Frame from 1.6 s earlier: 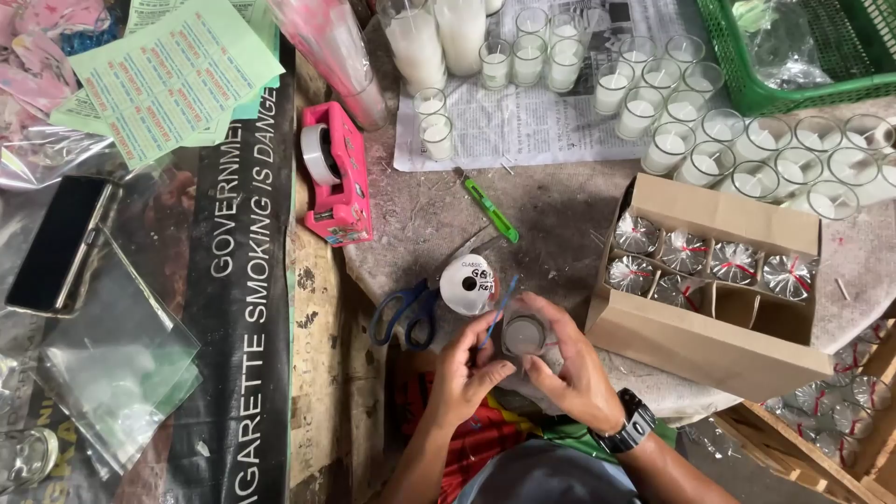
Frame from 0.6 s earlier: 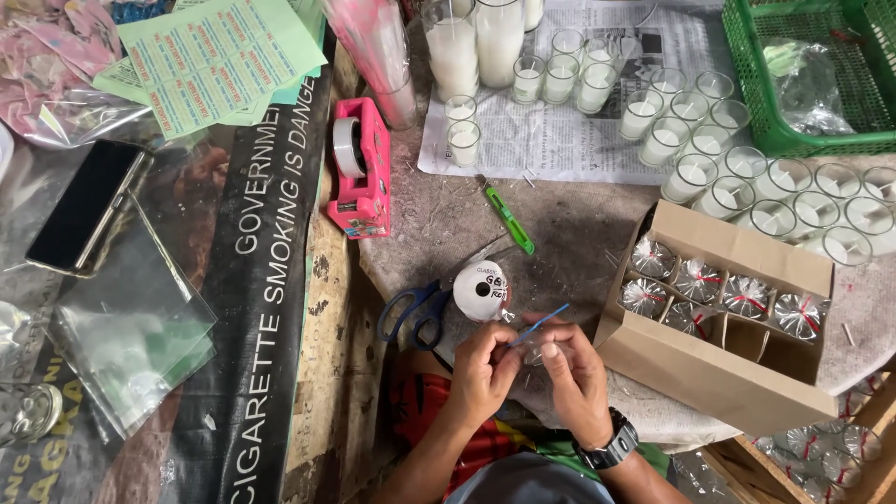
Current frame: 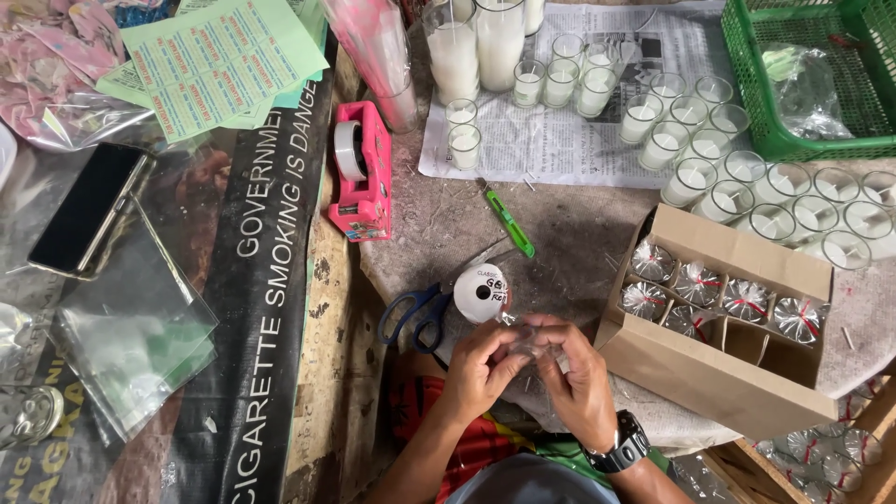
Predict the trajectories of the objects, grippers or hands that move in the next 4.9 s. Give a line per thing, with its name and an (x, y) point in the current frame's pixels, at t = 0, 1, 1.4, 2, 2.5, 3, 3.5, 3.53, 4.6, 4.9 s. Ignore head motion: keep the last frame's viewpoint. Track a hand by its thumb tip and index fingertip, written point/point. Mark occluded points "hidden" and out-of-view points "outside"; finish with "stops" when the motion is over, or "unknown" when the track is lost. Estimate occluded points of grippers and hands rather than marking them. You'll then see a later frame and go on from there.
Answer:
small glass candle in clear plastic wrap: (529, 350) (536, 349) (537, 352) (535, 354) (538, 353) (527, 352) (527, 354) (527, 354) (548, 400) (552, 395)
thin blue ribbon: (521, 343) (533, 312) (528, 315) (528, 321) (522, 319) (495, 315) (462, 327) (463, 327) (514, 392) (484, 343)
left hand: (528, 354)/(525, 343) (528, 346)/(516, 358) (528, 350)/(519, 357) (527, 353)/(517, 361) (520, 347)/(514, 357) (523, 358)/(520, 355) (519, 352)/(519, 351) (518, 352)/(519, 352) (517, 407)/(507, 405) (468, 344)/(470, 351)
right hand: (539, 348)/(533, 344) (545, 352)/(546, 321) (549, 356)/(537, 327) (537, 362)/(533, 344) (537, 361)/(530, 337) (537, 360)/(533, 341) (535, 358)/(528, 333) (535, 358)/(528, 334) (546, 392)/(539, 384) (552, 393)/(542, 382)

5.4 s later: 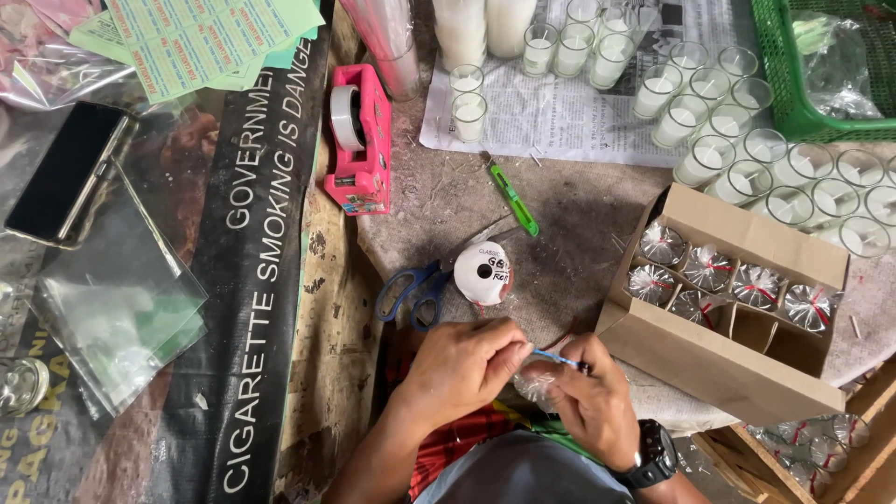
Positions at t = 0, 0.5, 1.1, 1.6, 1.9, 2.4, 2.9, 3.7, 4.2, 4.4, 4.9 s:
small glass candle in clear plastic wrap: (539, 378) (546, 342) (558, 342) (560, 309) (551, 306) hidden hidden (543, 327) (546, 337) stops
thin blue ribbon: (554, 358) (555, 365) (564, 359) (570, 355) (561, 354) hidden hidden (531, 337) (545, 362) (529, 343) (566, 279)
left hand: (528, 348)/(515, 350) (547, 387)/(549, 406) (545, 371)/(553, 384) (555, 379)/(563, 347) (549, 401)/(549, 406) (537, 346)/(551, 364) (541, 375)/(534, 373) (529, 391)/(524, 371) (531, 341)/(529, 342) (546, 364)/(555, 361) (547, 320)/(537, 315)
right hand: (544, 379)/(528, 364) (596, 333)/(580, 334) (589, 339)/(582, 341) (608, 322)/(609, 311) (599, 318)/(589, 327) (562, 306)/(557, 308) (561, 308)/(567, 297) (556, 335)/(547, 331) (559, 331)/(548, 328) (557, 334)/(543, 322) (557, 333)/(555, 329)

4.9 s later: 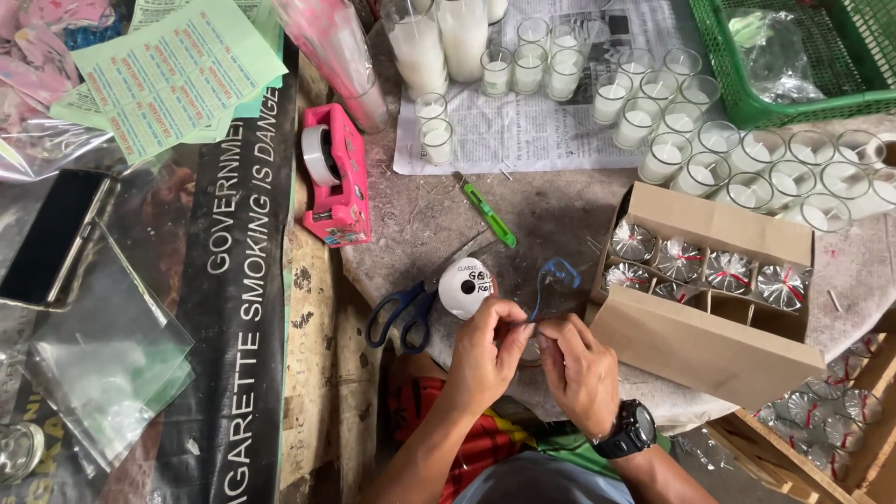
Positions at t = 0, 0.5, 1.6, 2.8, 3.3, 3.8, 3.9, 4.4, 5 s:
small glass candle in clear plastic wrap: (531, 347) (527, 353) (520, 340) (520, 340) (518, 343) (510, 358) stops
thin blue ribbon: (546, 284) hidden (533, 356) (532, 376) (511, 288) (532, 394) (532, 388) (517, 310) (527, 356)
left hand: (530, 326)/(521, 322) (524, 333)/(522, 343) (517, 318)/(494, 328) (474, 303)/(449, 277) (519, 320)/(511, 324) (518, 372)/(514, 376) (513, 373)/(515, 368) (513, 336)/(507, 334) (513, 343)/(517, 353)
right hand: (544, 338)/(542, 334) (544, 337)/(545, 336) (567, 394)/(558, 385) (564, 431)/(559, 403) (542, 374)/(529, 370) (516, 342)/(510, 337) (518, 345)/(508, 334) (531, 353)/(529, 346) (526, 361)/(526, 352)

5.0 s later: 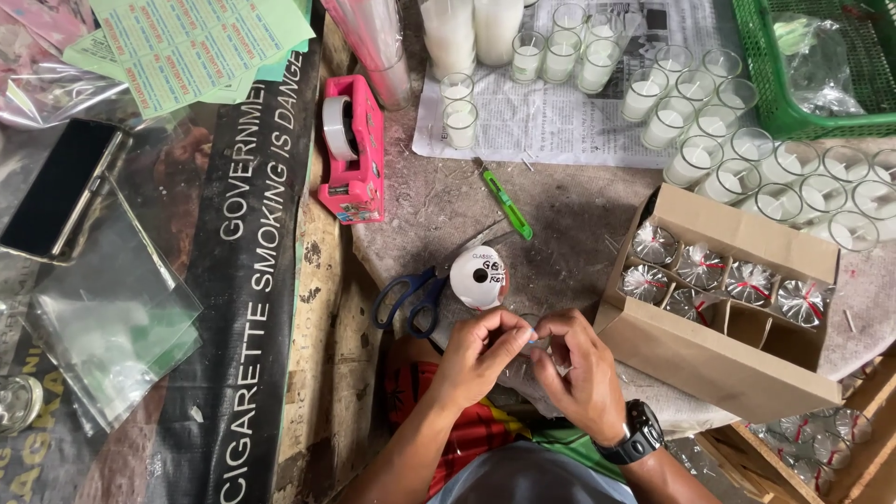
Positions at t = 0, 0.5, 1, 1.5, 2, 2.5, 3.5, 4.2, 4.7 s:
small glass candle in clear plastic wrap: (535, 343) (522, 327) stops
thin blue ribbon: (538, 344) (549, 364) (534, 340) (531, 332) (507, 359) (478, 391) (511, 361) (586, 323) (580, 314)
blue-handled scissors: (431, 286) (431, 286) (431, 286) (433, 276) (420, 289) (454, 373) (436, 355) (471, 429) (491, 394)
left hand: (529, 330)/(531, 340) (516, 315)/(501, 316) (494, 306)/(472, 312) (425, 311)/(415, 272) (419, 345)/(397, 293) (482, 435)/(465, 350) (456, 410)/(404, 354) (447, 488)/(465, 475) (475, 450)/(475, 438)
right hand: (538, 350)/(539, 340) (553, 379)/(555, 385) (554, 370)/(551, 372) (531, 356)/(539, 358) (520, 348)/(507, 309) (513, 347)/(509, 339) (535, 321)/(524, 321) (583, 331)/(552, 345) (578, 326)/(562, 359)

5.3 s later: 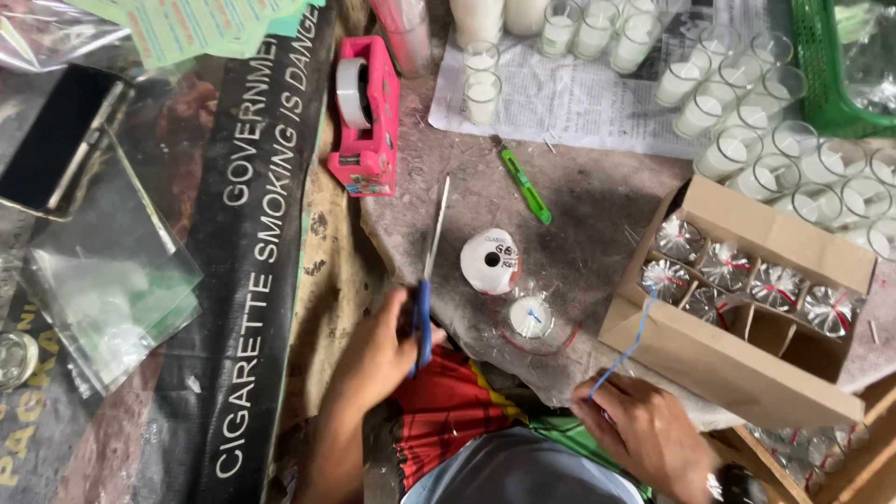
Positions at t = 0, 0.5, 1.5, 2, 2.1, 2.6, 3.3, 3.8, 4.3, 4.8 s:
small glass candle in clear plastic wrap: (529, 316) (529, 316) (532, 317) (532, 316) (531, 316) (529, 321) (528, 320) (548, 335) stops
thin blue ribbon: (626, 347) (633, 309) stops
blue-handled scissors: (426, 280) (436, 233) (424, 244) stops
white spool of red ribbon: (491, 260) (491, 260) (491, 260) (493, 261) (494, 260) (498, 259) (486, 280) stops
left hand: (442, 334)/(422, 306) (451, 273)/(430, 262) (486, 309)/(487, 313) (502, 291)/(497, 296) (502, 290)/(499, 297) (501, 278)/(512, 271) (512, 330)/(501, 332) (528, 342)/(532, 337) (532, 339)/(523, 341) (533, 323)/(524, 328)
right hand: (576, 407)/(574, 402) (653, 415)/(644, 386) (520, 337)/(538, 291) (557, 301)/(549, 262) (549, 298)/(530, 280) (535, 292)/(526, 291) (548, 330)/(548, 327) (540, 349)/(546, 353) (557, 329)/(537, 314) (557, 326)/(556, 324)

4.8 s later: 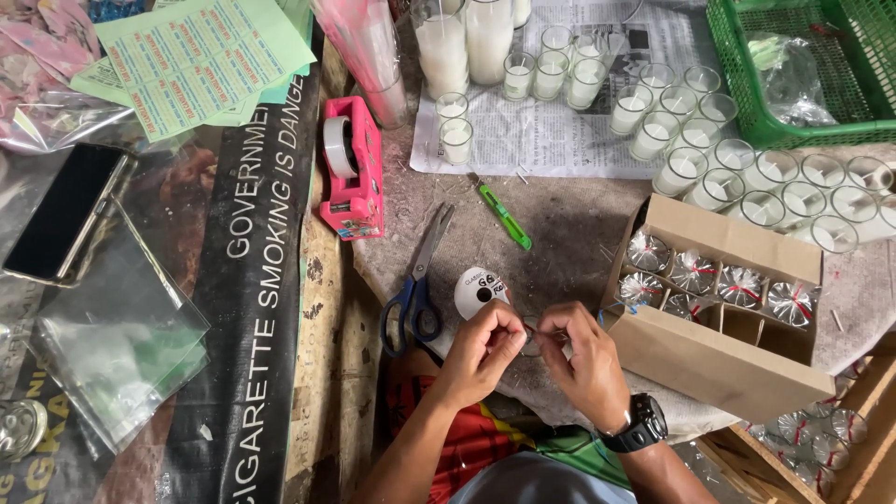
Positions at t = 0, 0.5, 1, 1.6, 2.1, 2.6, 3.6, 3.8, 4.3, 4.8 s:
small glass candle in clear plastic wrap: (532, 340) (527, 339) (530, 339) (527, 335) (524, 325) (529, 327) (523, 324) (522, 319) (537, 305) (528, 298)
blue-handled scissors: (417, 273) (417, 273) (417, 273) (417, 273) (417, 273) (417, 273) (417, 273) (417, 273) (425, 268) (497, 393)
left hand: (524, 333)/(517, 340) (528, 320)/(517, 319) (519, 329)/(518, 330) (519, 324)/(512, 323) (512, 348)/(500, 356) (514, 349)/(503, 353) (542, 369)/(520, 384) (504, 359)/(497, 344) (420, 309)/(407, 275) (493, 441)/(495, 416)
right hand: (547, 336)/(546, 334) (539, 338)/(540, 330) (541, 330)/(541, 327) (539, 329)/(539, 329) (545, 318)/(544, 316) (530, 332)/(533, 298) (530, 314)/(527, 313) (539, 310)/(533, 306) (541, 326)/(571, 270) (551, 318)/(548, 321)

